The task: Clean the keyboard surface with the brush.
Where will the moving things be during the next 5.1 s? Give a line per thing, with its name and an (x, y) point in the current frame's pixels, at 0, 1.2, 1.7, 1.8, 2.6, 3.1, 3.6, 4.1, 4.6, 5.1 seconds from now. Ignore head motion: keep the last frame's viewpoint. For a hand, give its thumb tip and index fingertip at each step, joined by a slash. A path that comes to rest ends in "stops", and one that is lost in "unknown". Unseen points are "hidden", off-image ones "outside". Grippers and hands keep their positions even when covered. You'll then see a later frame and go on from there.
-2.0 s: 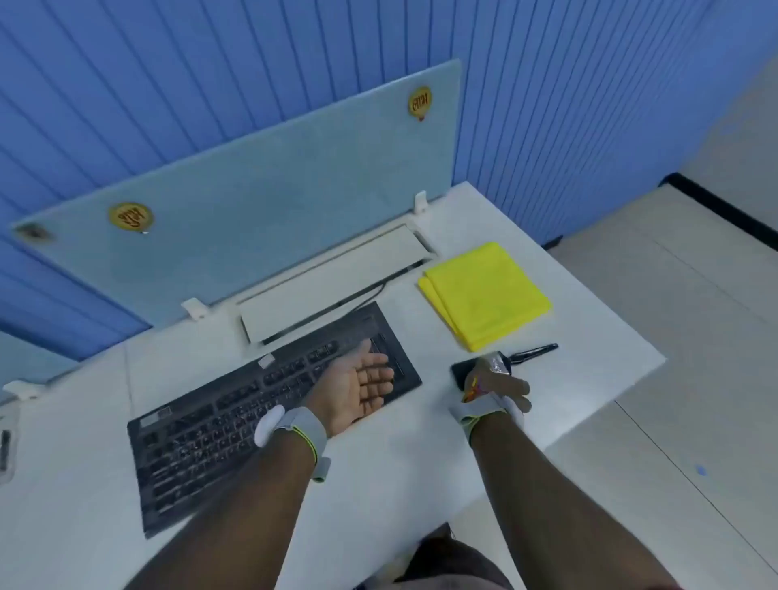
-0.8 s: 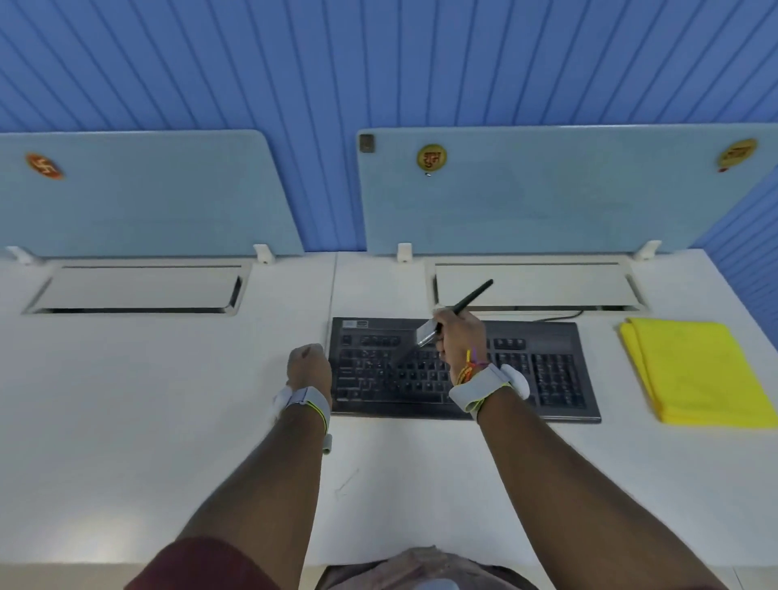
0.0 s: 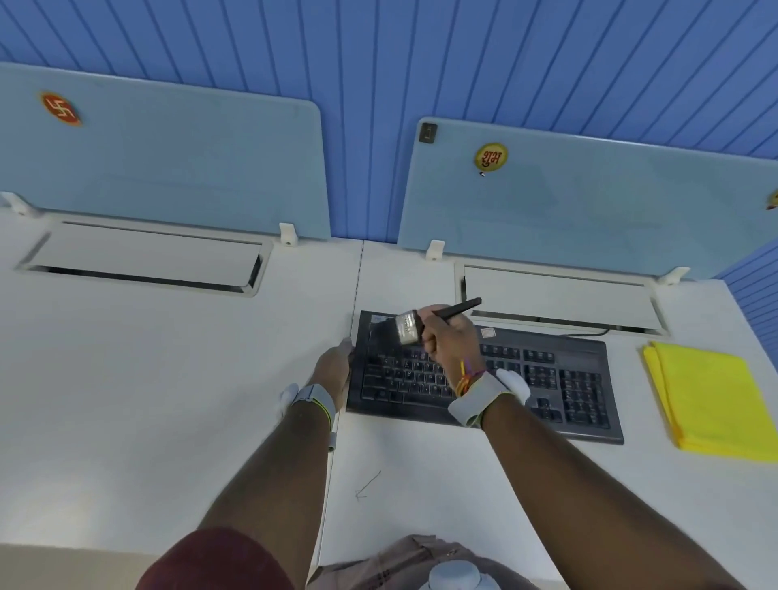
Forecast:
black-handled paintbrush: (421, 322) (479, 334) (520, 348) (520, 354) (594, 374) (601, 371) (599, 385) (601, 383) (586, 381) (611, 378)
right hand: (422, 321)/(415, 330) (478, 325)/(469, 337) (511, 343)/(511, 347) (507, 349)/(501, 360) (589, 364)/(583, 368) (597, 362)/(588, 365) (606, 377)/(603, 383) (586, 370)/(580, 379) (590, 365)/(588, 372) (613, 372)/(611, 376)

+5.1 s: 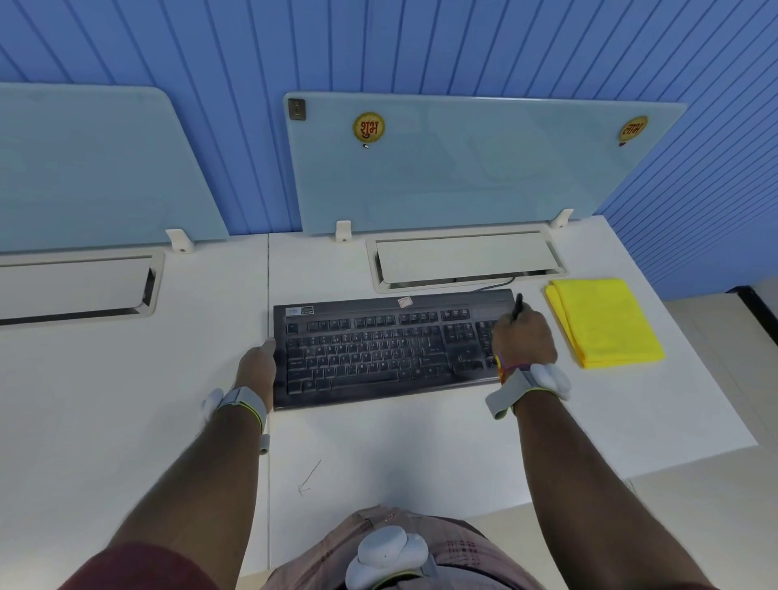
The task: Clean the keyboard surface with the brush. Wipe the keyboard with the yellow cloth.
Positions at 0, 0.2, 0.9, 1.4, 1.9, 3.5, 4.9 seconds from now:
black-handled paintbrush: (513, 321) (522, 317) (342, 288) (297, 348) (514, 359) (627, 396) (627, 396)
yellow cloth: (604, 322) (604, 322) (604, 322) (604, 322) (604, 322) (616, 315) (432, 328)
left hand: (268, 342)/(280, 357) (267, 340)/(279, 354) (265, 342)/(288, 355) (258, 337)/(283, 354) (304, 322)/(272, 339) (587, 346)/(578, 358) (279, 314)/(274, 308)
right hand: (513, 315)/(514, 319) (518, 306)/(515, 315) (330, 286)/(329, 291) (289, 344)/(290, 352) (521, 352)/(514, 361) (619, 328)/(635, 334) (394, 327)/(406, 294)

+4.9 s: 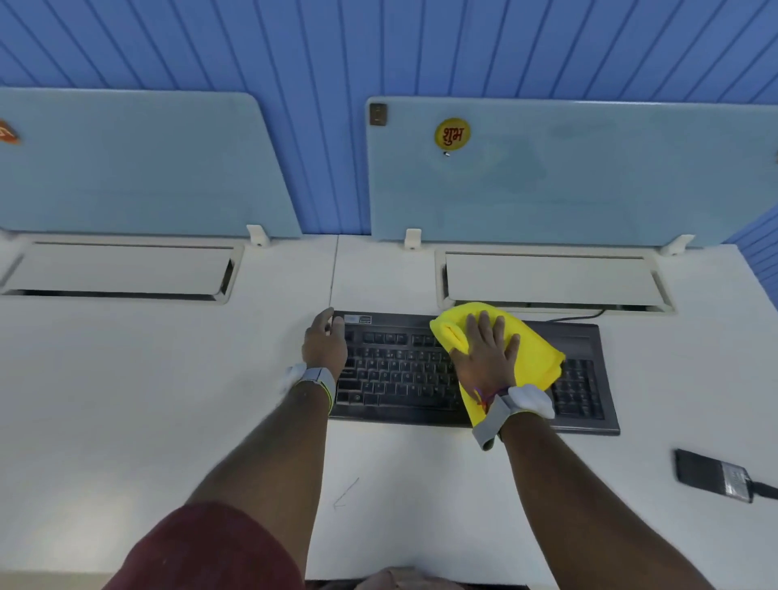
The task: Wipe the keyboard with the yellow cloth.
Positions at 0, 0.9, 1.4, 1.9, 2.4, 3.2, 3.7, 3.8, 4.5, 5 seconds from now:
yellow cloth: (496, 356) (416, 353) (445, 381) (401, 400) (522, 393) (468, 410) (594, 385) (589, 384) (400, 383) (561, 420)
left hand: (337, 321)/(333, 312) (336, 357)/(334, 338) (335, 355)/(332, 339) (337, 351)/(334, 336) (334, 353)/(331, 336) (336, 349)/(332, 332) (334, 350)/(329, 332) (334, 349)/(329, 332) stops
right hand: (453, 350)/(472, 315) (364, 366)/(380, 330) (399, 411)/(419, 365) (366, 455)/(362, 401) (474, 381)/(490, 370) (424, 447)/(430, 395) (554, 359)/(572, 355) (538, 359)/(552, 356) (355, 426)/(358, 381) (506, 429)/(530, 395)

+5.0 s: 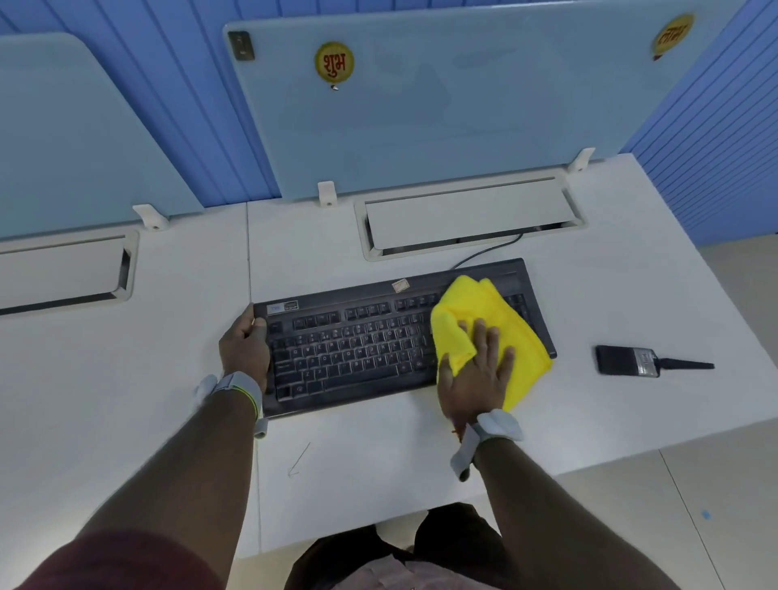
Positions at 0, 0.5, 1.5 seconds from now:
yellow cloth: (487, 342) (482, 351) (609, 295)
left hand: (261, 324)/(260, 307) (258, 324)/(259, 307) (594, 288)/(569, 254)
right hand: (442, 363)/(461, 327) (462, 346)/(454, 352) (643, 301)/(654, 284)

